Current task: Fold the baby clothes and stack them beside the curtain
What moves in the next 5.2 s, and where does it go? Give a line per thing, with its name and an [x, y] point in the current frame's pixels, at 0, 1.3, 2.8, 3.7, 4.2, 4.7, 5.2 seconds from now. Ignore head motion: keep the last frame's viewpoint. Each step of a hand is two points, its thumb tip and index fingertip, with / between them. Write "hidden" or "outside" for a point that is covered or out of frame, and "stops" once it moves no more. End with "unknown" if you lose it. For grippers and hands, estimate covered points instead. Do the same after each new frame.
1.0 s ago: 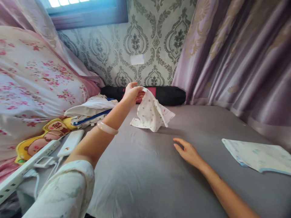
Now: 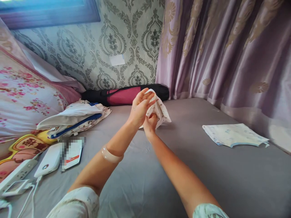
white patterned long-sleeve baby shirt: [158, 110] [151, 133] [149, 123] [146, 166] [148, 154] [148, 139] [148, 135]
left hand: [152, 98]/[150, 87] [134, 125]/[132, 126] [128, 100]/[128, 102] [129, 122]/[127, 127] [136, 125]/[135, 127] [136, 117]/[136, 119] [136, 116]/[135, 115]
right hand: [144, 115]/[143, 114] [163, 119]/[164, 122] [169, 99]/[171, 100] [162, 122]/[172, 127] [162, 127]/[164, 128] [159, 118]/[161, 119] [162, 110]/[164, 117]

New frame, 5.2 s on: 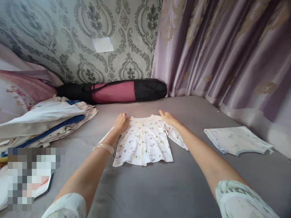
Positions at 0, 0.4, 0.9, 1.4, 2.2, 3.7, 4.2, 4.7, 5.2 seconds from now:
left hand: [129, 118]/[127, 116] [149, 121]/[152, 118] [164, 125]/[163, 119] [170, 129]/[164, 120] [168, 126]/[162, 117] [91, 131]/[86, 134] [90, 131]/[87, 130] [123, 124]/[124, 120] [136, 126]/[134, 119]
right hand: [160, 111]/[161, 118] [179, 136]/[182, 136] [189, 122]/[191, 123] [191, 123]/[187, 122] [185, 128]/[185, 123] [122, 127]/[124, 120] [122, 128]/[122, 121] [151, 122]/[153, 116] [154, 124]/[155, 118]

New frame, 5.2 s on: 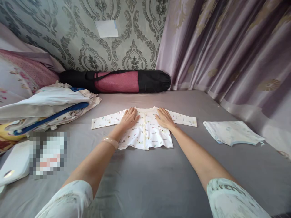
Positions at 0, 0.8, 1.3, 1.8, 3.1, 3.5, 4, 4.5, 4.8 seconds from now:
left hand: [139, 115]/[137, 110] [125, 140]/[121, 143] [118, 141]/[116, 139] [143, 131]/[142, 125] [148, 128]/[144, 121] [150, 130]/[145, 122] [139, 128]/[134, 122] [144, 128]/[142, 121] [149, 132]/[148, 124]
right hand: [156, 115]/[158, 109] [168, 140]/[169, 141] [172, 141]/[173, 140] [146, 131]/[148, 123] [152, 120]/[153, 115] [150, 112]/[154, 107] [136, 118]/[135, 112] [148, 122]/[150, 114] [151, 125]/[152, 118]

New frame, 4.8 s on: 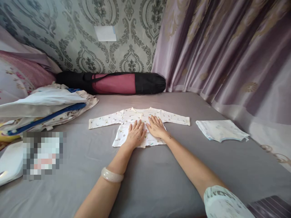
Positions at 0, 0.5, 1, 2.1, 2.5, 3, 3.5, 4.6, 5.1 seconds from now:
left hand: [146, 130]/[145, 123] [151, 127]/[151, 125] [158, 116]/[160, 113] [164, 119]/[161, 108] [139, 105]/[141, 109] [141, 113]/[142, 108] [136, 114]/[139, 110] [143, 116]/[138, 111] [143, 116]/[138, 111]
right hand: [147, 124]/[148, 117] [185, 117]/[185, 115] [185, 115]/[184, 117] [174, 102]/[175, 103] [160, 104]/[158, 103] [171, 106]/[167, 104] [157, 116]/[156, 111] [148, 116]/[151, 110] [153, 115]/[156, 110]

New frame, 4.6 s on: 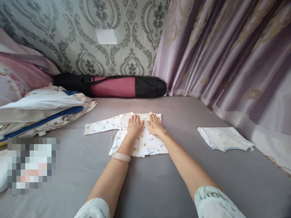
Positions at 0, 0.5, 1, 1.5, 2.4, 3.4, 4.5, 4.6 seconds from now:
left hand: [143, 121]/[138, 116] [143, 121]/[138, 116] [101, 122]/[97, 121] [92, 125]/[88, 125] [90, 110]/[89, 111] [121, 117]/[121, 110] [136, 122]/[136, 116] [136, 122]/[136, 116]
right hand: [148, 121]/[151, 115] [153, 120]/[156, 115] [135, 123]/[137, 117] [125, 120]/[122, 117] [116, 121]/[120, 115] [142, 116]/[141, 113] [138, 122]/[138, 116] [138, 122]/[138, 116]

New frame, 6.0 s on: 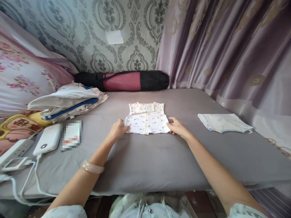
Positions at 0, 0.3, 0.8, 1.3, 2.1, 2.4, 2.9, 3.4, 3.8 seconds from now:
white patterned long-sleeve baby shirt: [147, 119] [147, 118] [146, 114] [147, 107] [146, 109] [147, 111] [149, 122] stops
left hand: [128, 126]/[124, 122] [126, 127]/[129, 125] [128, 117]/[129, 117] [129, 102]/[131, 104] [133, 107]/[132, 110] [133, 107]/[131, 109] [131, 115]/[129, 118] [141, 118]/[143, 116] [147, 122]/[147, 116]
right hand: [166, 124]/[168, 118] [170, 130]/[164, 126] [166, 117]/[164, 117] [164, 103]/[164, 105] [159, 107]/[162, 106] [161, 108]/[163, 107] [167, 116]/[169, 117] [157, 119]/[153, 114] [149, 122]/[148, 115]

